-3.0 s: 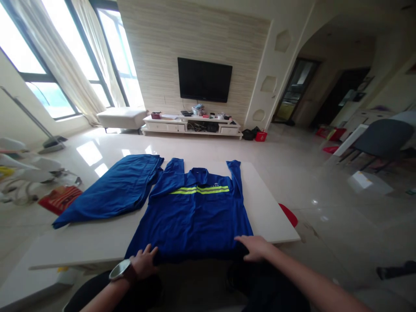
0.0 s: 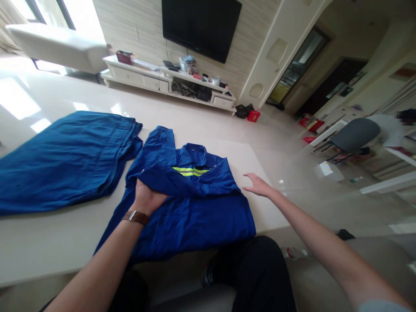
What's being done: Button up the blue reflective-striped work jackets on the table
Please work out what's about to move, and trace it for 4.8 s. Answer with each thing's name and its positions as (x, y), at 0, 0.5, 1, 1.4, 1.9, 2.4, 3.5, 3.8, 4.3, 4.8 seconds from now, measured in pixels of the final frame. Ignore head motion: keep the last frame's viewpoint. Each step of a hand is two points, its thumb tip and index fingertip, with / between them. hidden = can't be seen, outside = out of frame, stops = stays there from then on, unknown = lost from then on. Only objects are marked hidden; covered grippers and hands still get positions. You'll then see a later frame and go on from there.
blue reflective-striped work jacket: (187, 206) (186, 203) (185, 202) (187, 202) (184, 204) (185, 204) (171, 202) (178, 203) (191, 200) (188, 204)
left hand: (148, 166)/(166, 163) (151, 183)/(153, 181) unknown
right hand: (244, 187)/(241, 175) (245, 189)/(240, 186) (239, 187)/(237, 184) (237, 185)/(237, 186) (228, 194)/(225, 187) (233, 194)/(230, 193) (143, 168)/(144, 168) (201, 142)/(200, 138) (245, 205)/(245, 201) (240, 223)/(245, 222)

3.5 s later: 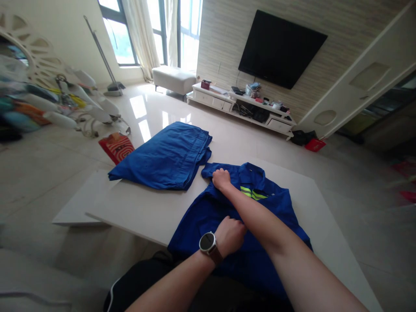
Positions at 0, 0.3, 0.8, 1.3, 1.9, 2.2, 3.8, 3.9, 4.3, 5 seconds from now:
blue reflective-striped work jacket: (234, 217) (245, 222) (248, 222) (247, 225) (246, 220) (243, 212) outside (283, 302) (262, 232) (247, 227)
left hand: (243, 232)/(247, 236) (238, 220)/(237, 215) (209, 206)/(214, 202) (200, 192)/(201, 191) (220, 215)/(219, 195) (224, 203)/(222, 182) outside/(149, 292) unknown
right hand: (213, 175)/(213, 175) (283, 169)/(278, 164) (313, 257)/(313, 251) (306, 278)/(312, 280) (266, 259)/(267, 241) (266, 236)/(267, 221) outside outside (345, 213)/(335, 203) (277, 279)/(270, 246)

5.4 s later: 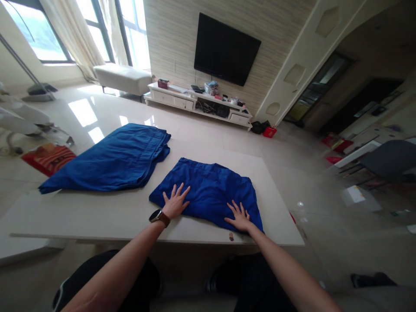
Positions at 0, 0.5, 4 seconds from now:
blue reflective-striped work jacket: (208, 191) (244, 178) (301, 257)
blue reflective-striped work jacket: (114, 159) (114, 159) (217, 148)
left hand: (190, 200)/(192, 186) (190, 201)/(196, 184) (78, 166)/(80, 150)
right hand: (226, 218)/(228, 204) (232, 200)/(239, 192) unknown

